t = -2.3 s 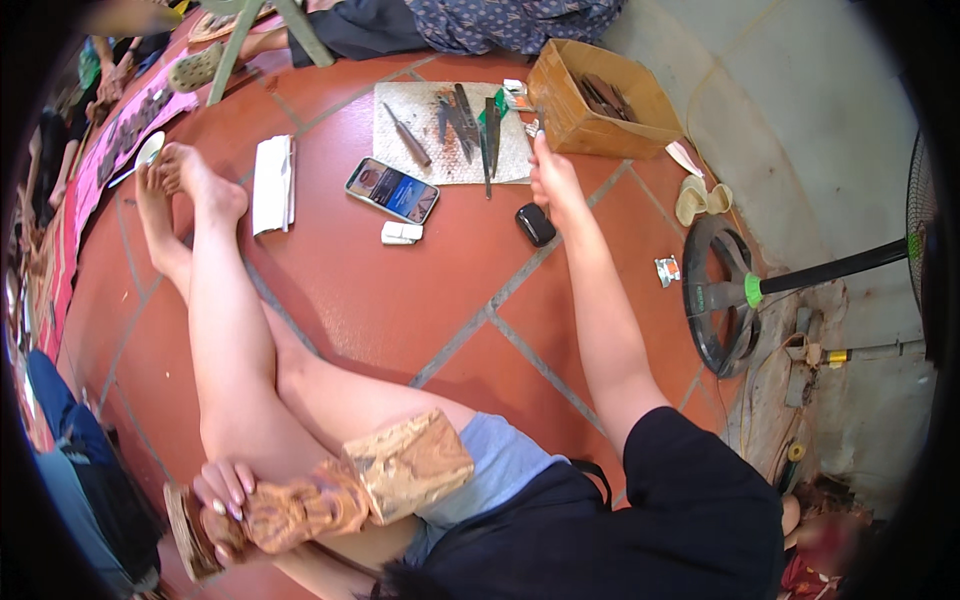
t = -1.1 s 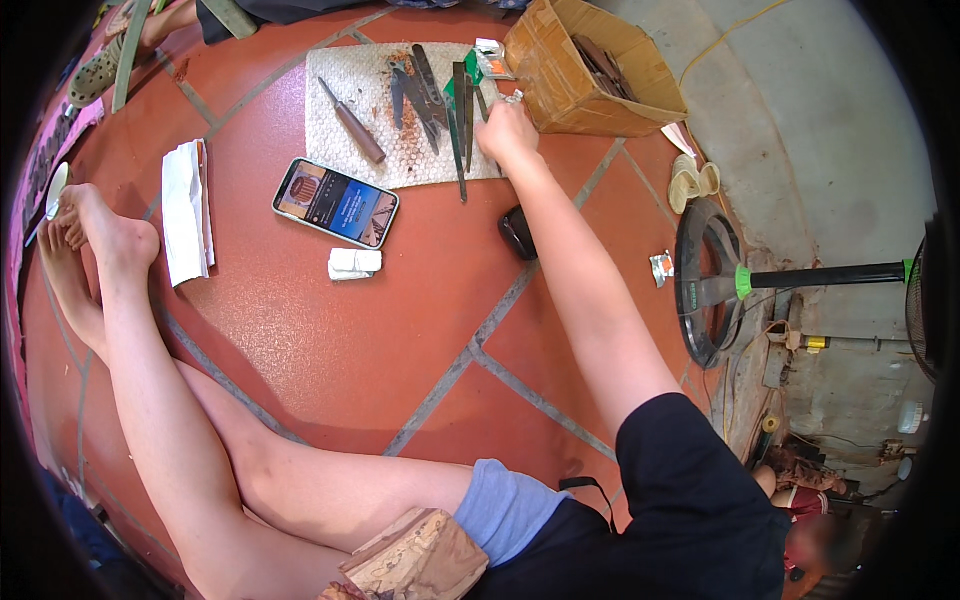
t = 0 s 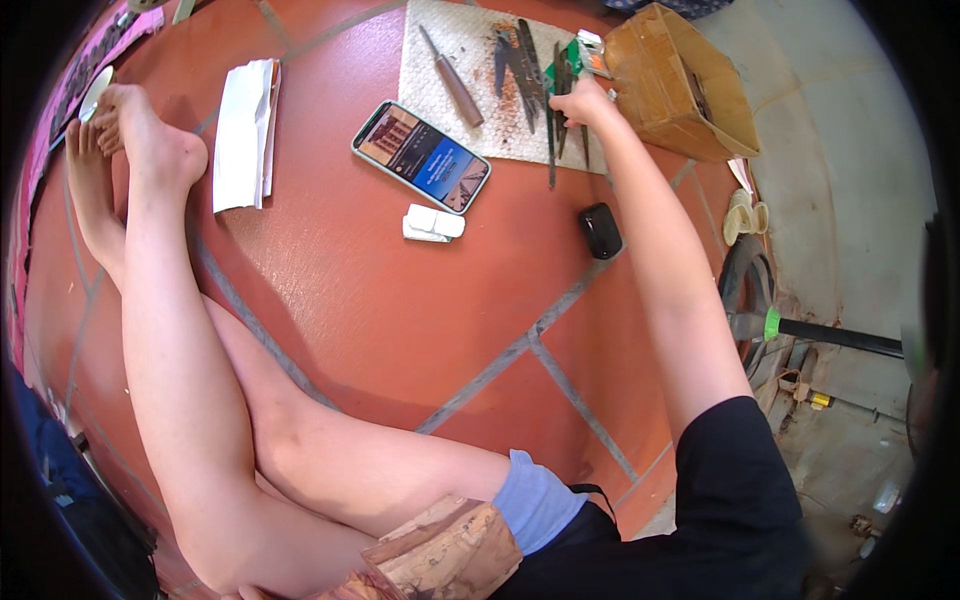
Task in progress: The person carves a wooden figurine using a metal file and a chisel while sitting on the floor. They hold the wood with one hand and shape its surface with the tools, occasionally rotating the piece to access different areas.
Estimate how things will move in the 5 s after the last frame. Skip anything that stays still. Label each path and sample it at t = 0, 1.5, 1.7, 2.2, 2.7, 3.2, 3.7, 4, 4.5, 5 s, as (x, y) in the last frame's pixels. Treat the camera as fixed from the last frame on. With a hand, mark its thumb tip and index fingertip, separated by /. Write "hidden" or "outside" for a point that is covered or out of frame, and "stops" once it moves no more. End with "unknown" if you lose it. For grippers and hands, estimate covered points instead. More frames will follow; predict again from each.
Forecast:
carved wooden figurine: (413, 570) (342, 569) (341, 576) (334, 577) outside outside outside outside outside outside
long flat metal file: (561, 105) hidden hidden outside outside hidden hidden hidden outside outside
left hand: (87, 181)/(94, 147) outside/(214, 569) outside/(218, 585) outside/(214, 589) outside outside unknown
right hand: (542, 98)/(557, 105) outside outside outside outside outside outside outside outside outside

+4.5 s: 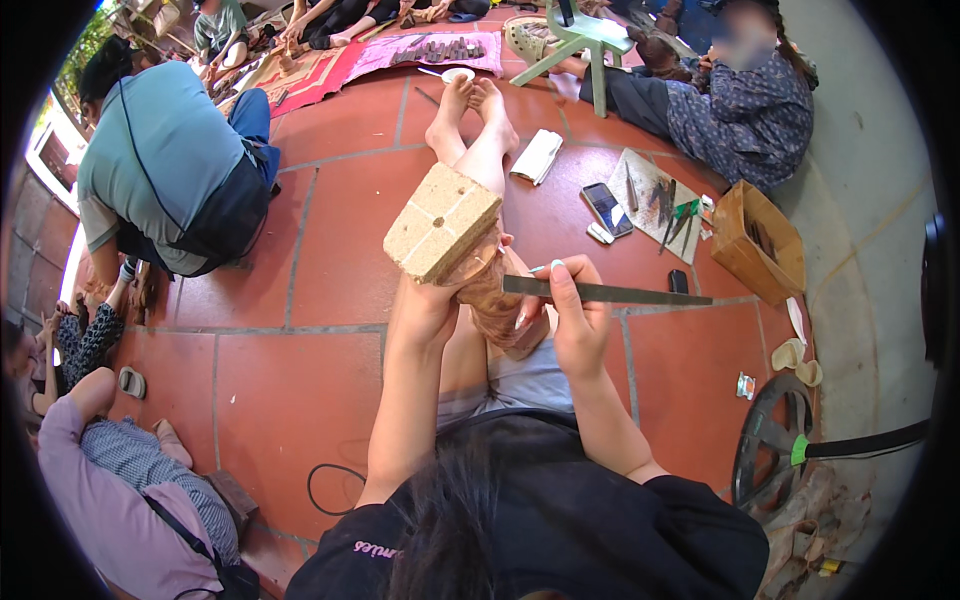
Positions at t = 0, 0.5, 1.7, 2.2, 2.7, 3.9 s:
carved wooden figurine: (473, 270) (455, 264) (467, 273) (457, 282) stops
long flat metal file: (605, 294) (591, 286) (583, 268) (542, 264) (563, 282) (572, 268)
left hand: (478, 260)/(475, 215) (449, 248)/(452, 213) (395, 233)/(407, 231) (380, 256)/(391, 244) stops
right hand: (563, 269)/(544, 279) (549, 263)/(531, 272) (537, 247)/(531, 245) (503, 251)/(499, 252) (519, 269)/(516, 277) (530, 241)/(522, 270)

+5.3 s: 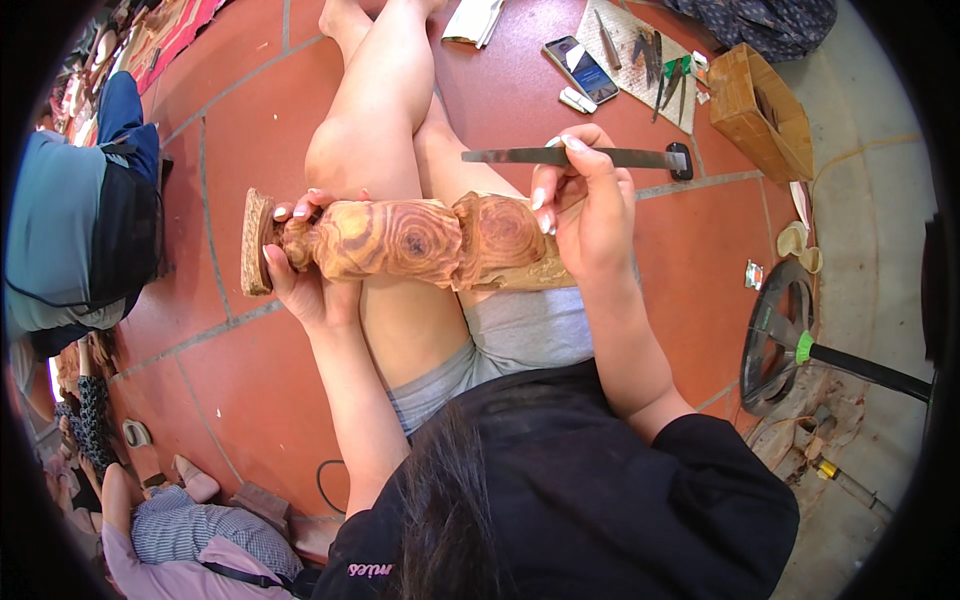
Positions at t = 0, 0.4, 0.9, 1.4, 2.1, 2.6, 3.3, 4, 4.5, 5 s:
long flat metal file: (578, 156) (544, 181) (570, 207) (577, 249) (576, 250) (579, 256) (574, 250) (570, 265) (571, 261) (584, 258)
left hand: (264, 261)/(280, 222) (261, 266)/(276, 224) (256, 271)/(274, 222) (260, 263)/(277, 224) (265, 250)/(276, 219) (271, 245)/(284, 218) stops
right hand: (579, 141)/(555, 145) (506, 182)/(505, 174) (507, 192)/(500, 196) (489, 210)/(492, 208) (491, 209)/(499, 179) (488, 207)/(498, 186) (490, 207)/(503, 189) (483, 217)/(500, 201) (485, 215)/(499, 196) (489, 212)/(505, 194)

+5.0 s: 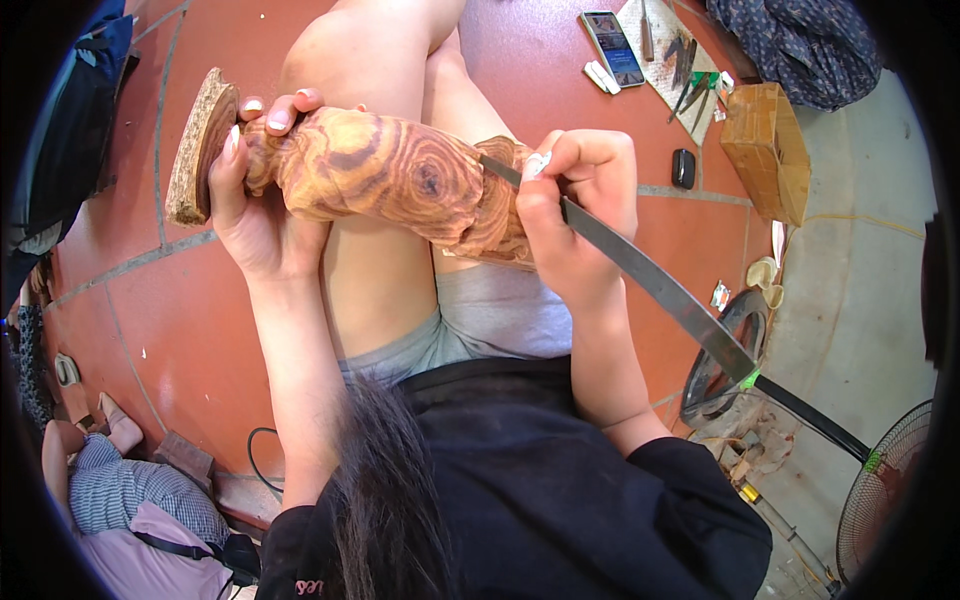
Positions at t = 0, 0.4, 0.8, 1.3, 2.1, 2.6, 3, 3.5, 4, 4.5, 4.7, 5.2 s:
long flat metal file: (627, 256) (622, 247) (622, 250) (627, 238) (632, 242) (628, 247) (632, 244) (631, 209) (637, 195) (643, 204) (643, 203) (613, 172)
right hand: (520, 170)/(550, 153) (526, 164)/(553, 154) (527, 168)/(549, 155) (526, 166)/(555, 152) (528, 164)/(554, 154) (524, 169)/(547, 155) (532, 168)/(553, 159) (552, 144)/(560, 119) (536, 140)/(559, 181) (533, 153)/(562, 188) (535, 145)/(558, 182) (531, 135)/(520, 121)

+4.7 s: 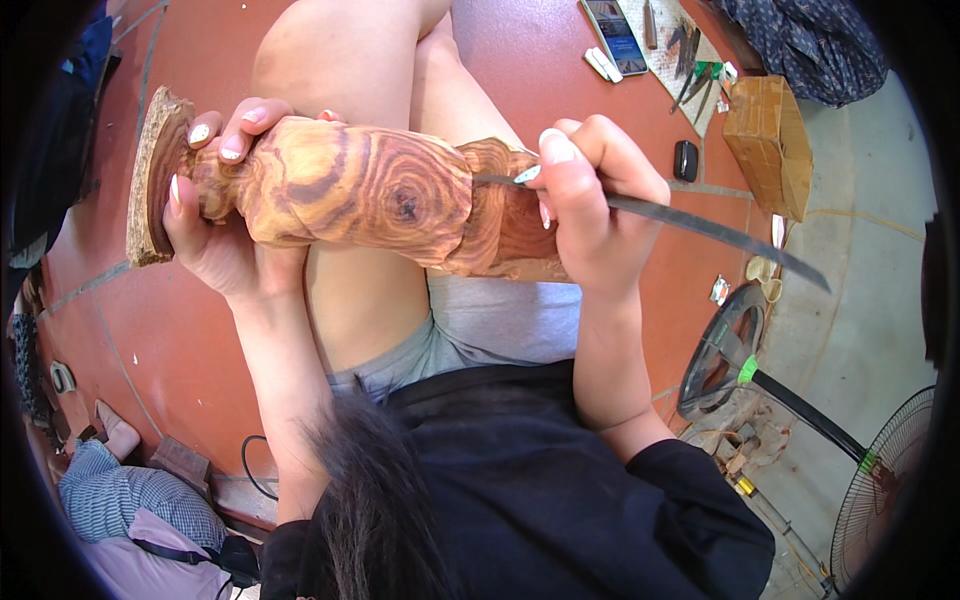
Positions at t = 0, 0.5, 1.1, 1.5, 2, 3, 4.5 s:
long flat metal file: (657, 213) (626, 178) (638, 119) (651, 135) (653, 147) (660, 138) hidden
left hand: (165, 201)/(194, 145) (165, 205)/(190, 148) (167, 200)/(195, 143) (173, 196)/(199, 145) (173, 190)/(196, 140) (207, 168)/(225, 128) unknown
right hand: (535, 143)/(560, 185) (531, 134)/(518, 115) (524, 88)/(501, 127) (524, 101)/(507, 138) (523, 106)/(504, 137) (527, 104)/(510, 137) (775, 493)/(802, 407)

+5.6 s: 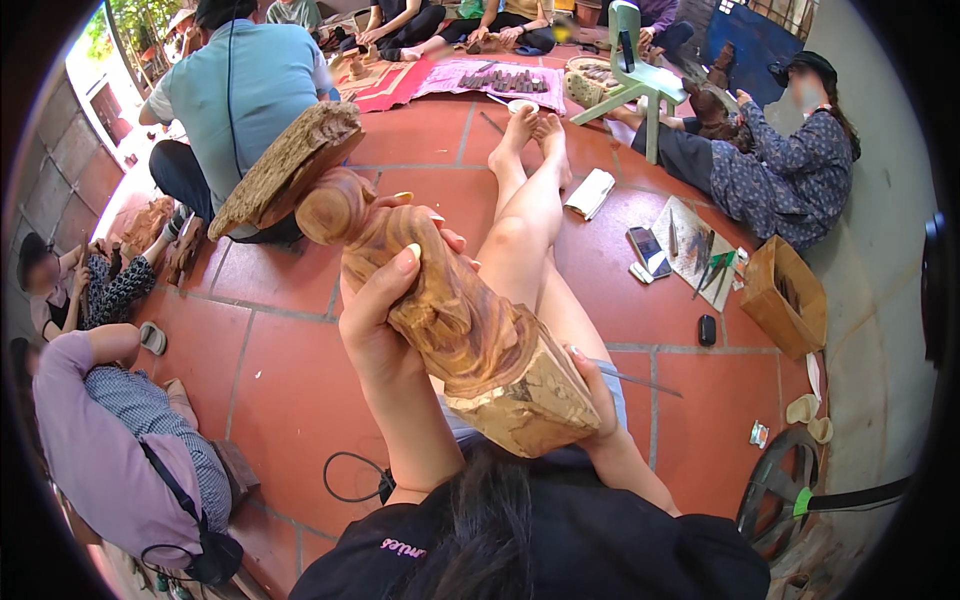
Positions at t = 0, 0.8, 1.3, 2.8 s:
carved wooden figurine: (442, 304) (458, 319) (475, 319) (542, 334)
long flat metal file: (630, 379) (662, 377) (600, 407) (635, 338)
left hand: (408, 259)/(402, 199) (458, 285)/(436, 211) (482, 277)/(458, 217) (500, 270)/(551, 266)
right hand: (580, 346)/(541, 335) (603, 355)/(583, 340) (558, 380)/(558, 341) (604, 308)/(593, 297)

